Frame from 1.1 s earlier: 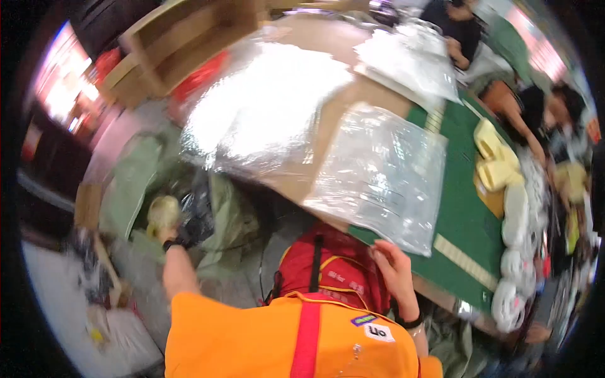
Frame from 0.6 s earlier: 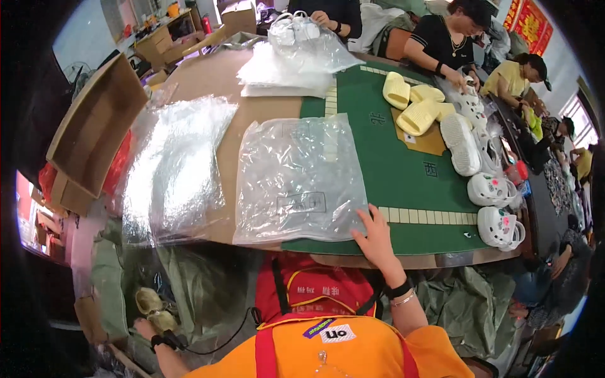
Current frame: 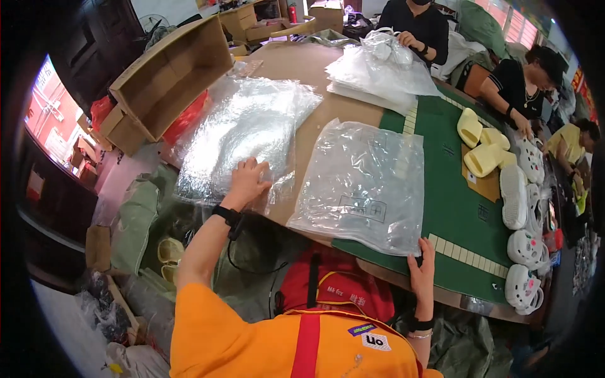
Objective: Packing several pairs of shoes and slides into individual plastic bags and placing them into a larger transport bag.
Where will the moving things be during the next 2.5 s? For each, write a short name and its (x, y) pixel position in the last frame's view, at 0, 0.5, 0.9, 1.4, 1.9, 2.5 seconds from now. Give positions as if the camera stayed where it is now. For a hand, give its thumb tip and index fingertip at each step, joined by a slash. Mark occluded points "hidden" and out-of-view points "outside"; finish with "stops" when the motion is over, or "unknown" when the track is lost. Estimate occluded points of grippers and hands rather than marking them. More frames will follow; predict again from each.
small clear plastic bag: (244, 140) (259, 124) (369, 136) (437, 188) (441, 204) (448, 202)
left hand: (267, 181)/(264, 162) (249, 125)/(250, 123) (391, 184)/(391, 180) (428, 239)/(422, 239) (493, 161)/(492, 159) (477, 142)/(480, 135)
right hand: (411, 256)/(421, 240) (407, 255)/(418, 240) (384, 248)/(403, 219) (415, 251)/(415, 248) (430, 266)/(434, 266) (433, 271)/(437, 270)

